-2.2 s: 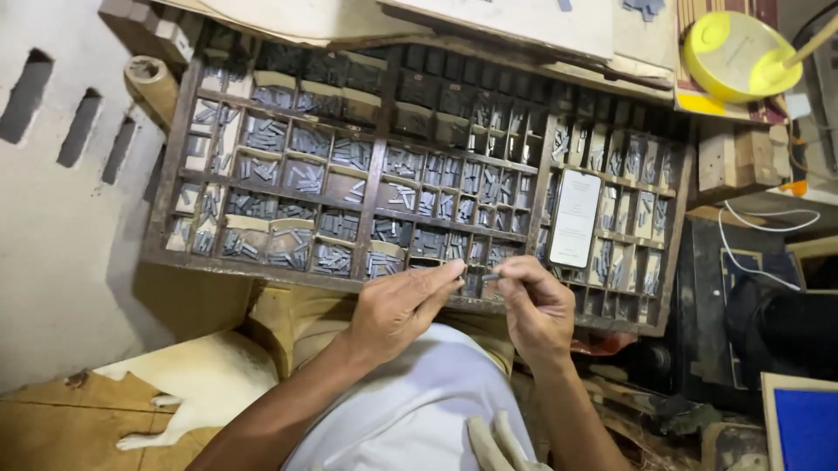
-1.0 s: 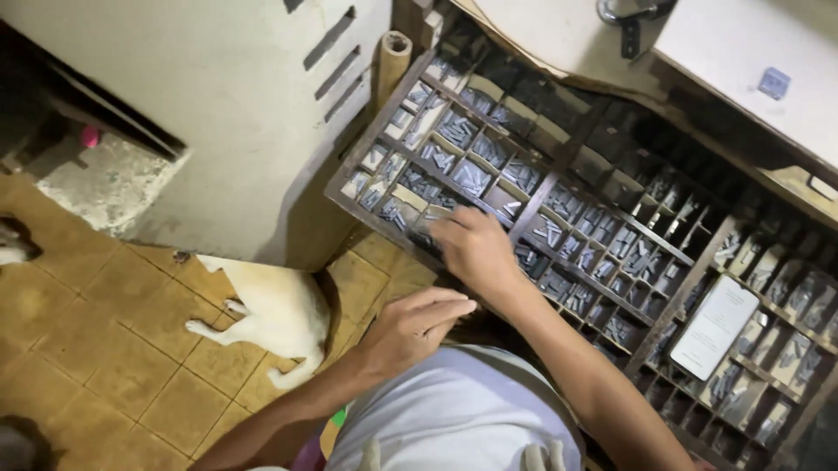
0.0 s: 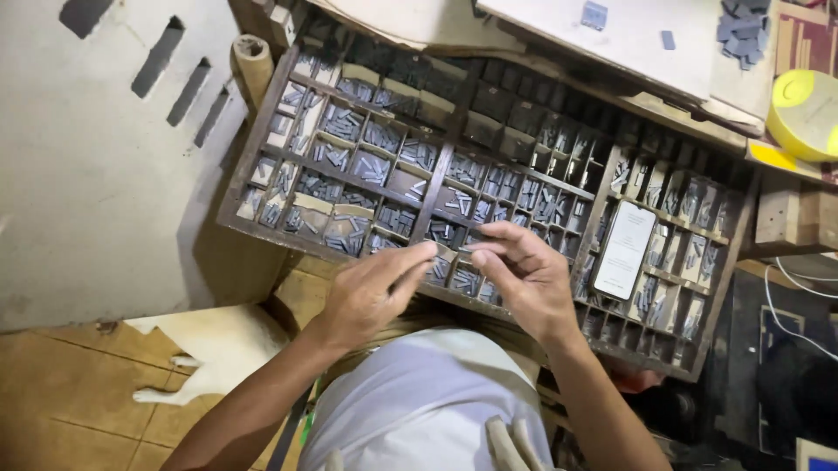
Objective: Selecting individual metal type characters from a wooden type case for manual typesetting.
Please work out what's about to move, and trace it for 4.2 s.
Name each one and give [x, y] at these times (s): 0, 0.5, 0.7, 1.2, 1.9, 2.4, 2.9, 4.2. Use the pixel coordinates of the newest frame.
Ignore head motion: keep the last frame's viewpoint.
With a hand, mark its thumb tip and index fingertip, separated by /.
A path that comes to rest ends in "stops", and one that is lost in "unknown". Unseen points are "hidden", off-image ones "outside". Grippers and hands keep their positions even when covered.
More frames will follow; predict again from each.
flat grey metal type piece: [467, 247] [538, 179] [571, 148] [668, 54] [656, 35] hidden hidden hidden
left hand: [429, 263]/[439, 253] [448, 278]/[483, 258] [458, 264]/[501, 241] [538, 66]/[572, 9] [548, 30]/outside [397, 191]/[394, 190] [371, 201]/[368, 202] [370, 201]/[368, 198]
right hand: [474, 257]/[479, 224] [488, 266]/[486, 245] [490, 261]/[485, 248] [670, 75]/[677, 69] [652, 54]/[662, 55] [558, 272]/[559, 267] [511, 295]/[509, 290] [494, 283]/[498, 292]

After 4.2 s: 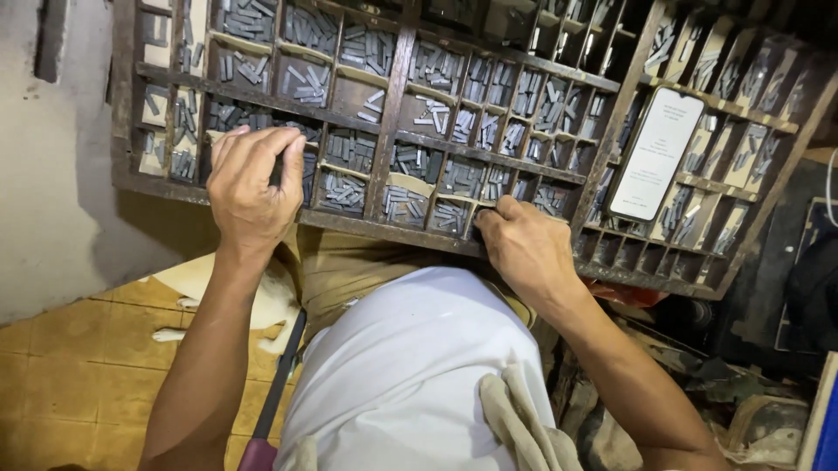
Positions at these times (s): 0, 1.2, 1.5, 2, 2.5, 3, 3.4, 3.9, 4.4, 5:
thin grey metal type piece: hidden [534, 221] [542, 210] [609, 89] outside outside hidden hidden hidden hidden
left hand: [303, 137]/[299, 133] [515, 245]/[540, 237] [516, 238]/[539, 218] [524, 246]/[524, 235] outside outside outside outside outside outside
right hand: [484, 222]/[490, 231] [535, 235]/[532, 221] [561, 220]/[551, 210] [545, 225]/[541, 215] outside outside outside outside outside outside

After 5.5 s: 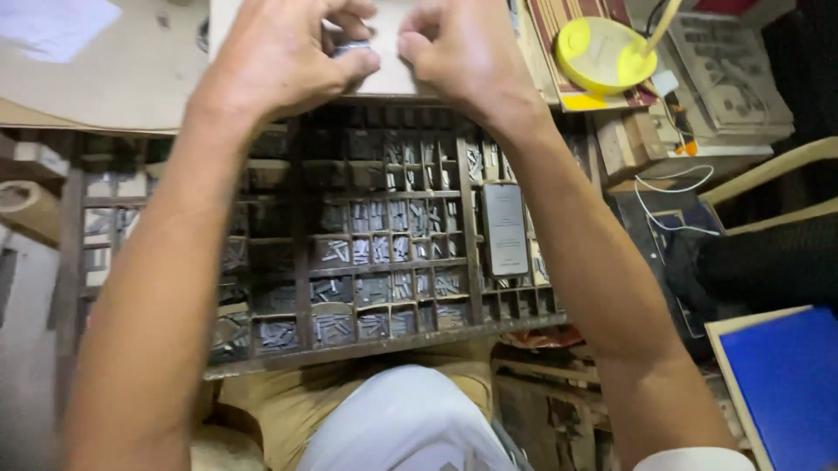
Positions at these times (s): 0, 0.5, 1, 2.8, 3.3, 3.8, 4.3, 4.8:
left hand: [377, 67]/[370, 23] [368, 56]/[329, 63] [367, 64]/[385, 57] [363, 63]/[309, 77] unknown
right hand: [398, 44]/[400, 51] [403, 45]/[409, 76] [533, 232]/[521, 218] [451, 56]/[447, 59] unknown

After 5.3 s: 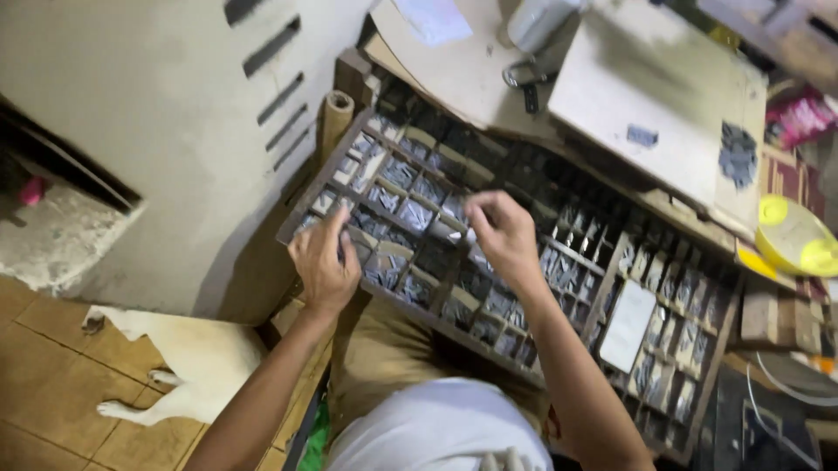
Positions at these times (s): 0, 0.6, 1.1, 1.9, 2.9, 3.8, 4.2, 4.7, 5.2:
small row of metal type characters: hidden [489, 290] hidden hidden [501, 306] hidden hidden hidden [470, 309]
left hand: [342, 237]/[347, 209] [470, 305]/[483, 291] [371, 269]/[378, 248] [367, 253]/[363, 238] [493, 313]/[508, 295] [350, 309]/[354, 300] [329, 288]/[331, 279] [417, 307]/[426, 299] [454, 321]/[469, 314]
right hand: [467, 208]/[465, 206] [500, 301]/[512, 281] [412, 147]/[410, 138] [395, 132]/[399, 138] [524, 311]/[523, 298] [343, 254]/[354, 254] [327, 253]/[339, 245] [481, 296]/[478, 284] [487, 300]/[479, 301]

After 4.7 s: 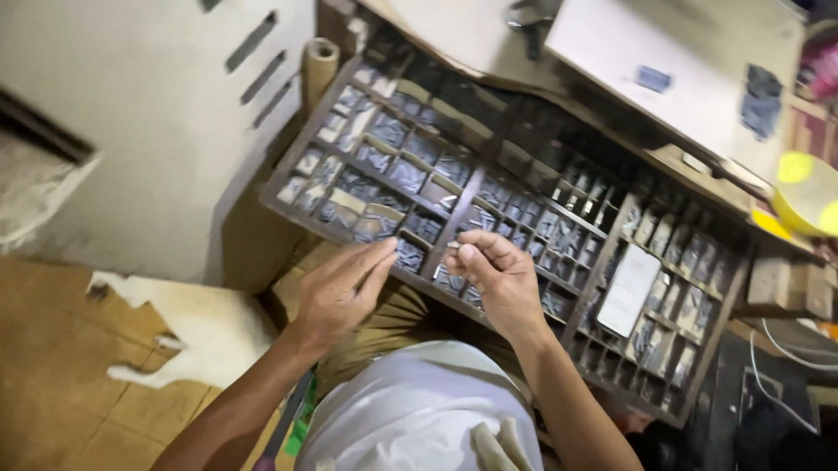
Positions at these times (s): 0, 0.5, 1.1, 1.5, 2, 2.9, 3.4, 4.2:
small row of metal type characters: hidden [445, 259] [454, 263] [459, 265] [465, 268] hidden hidden [545, 291]
left hand: [392, 258]/[400, 249] [428, 271]/[443, 263] [384, 259]/[395, 255] [384, 239]/[390, 232] [464, 273]/[475, 258] [459, 281]/[471, 281] [497, 272]/[512, 273] [538, 295]/[559, 280]
right hand: [465, 250]/[462, 238] [470, 253]/[462, 255] [403, 177]/[413, 181] [404, 168]/[410, 168] [472, 273]/[470, 266] [540, 256]/[539, 250] [546, 254]/[542, 255] [556, 303]/[575, 285]

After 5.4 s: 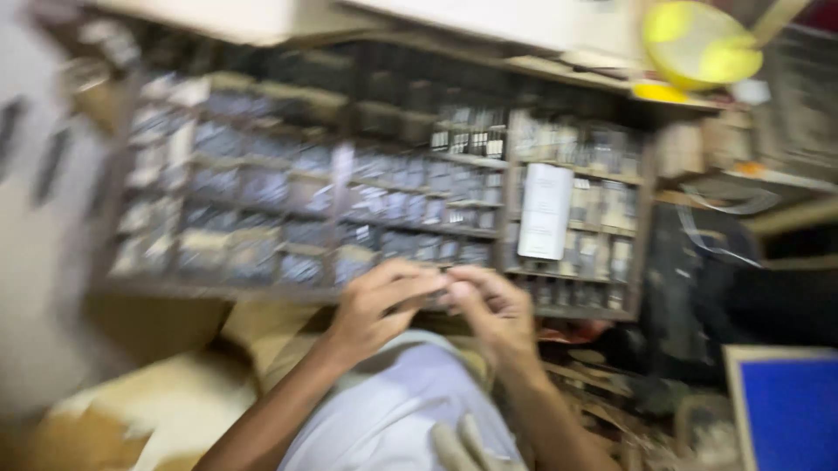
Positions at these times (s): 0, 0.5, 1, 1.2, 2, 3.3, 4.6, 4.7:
small row of metal type characters: hidden hidden hidden hidden [325, 313] [220, 266] hidden hidden
left hand: [429, 288]/[444, 278] [437, 265]/[440, 255] [443, 265]/[449, 249] [444, 263]/[449, 252] [342, 306]/[347, 291] [231, 258]/[222, 244] [317, 277]/[322, 270] [324, 276]/[329, 269]
right hand: [457, 288]/[453, 271] [493, 266]/[488, 261] [566, 253]/[565, 247] [572, 254]/[570, 248] [309, 206]/[313, 202] [266, 219]/[259, 203] [436, 214]/[436, 212] [435, 211]/[434, 211]

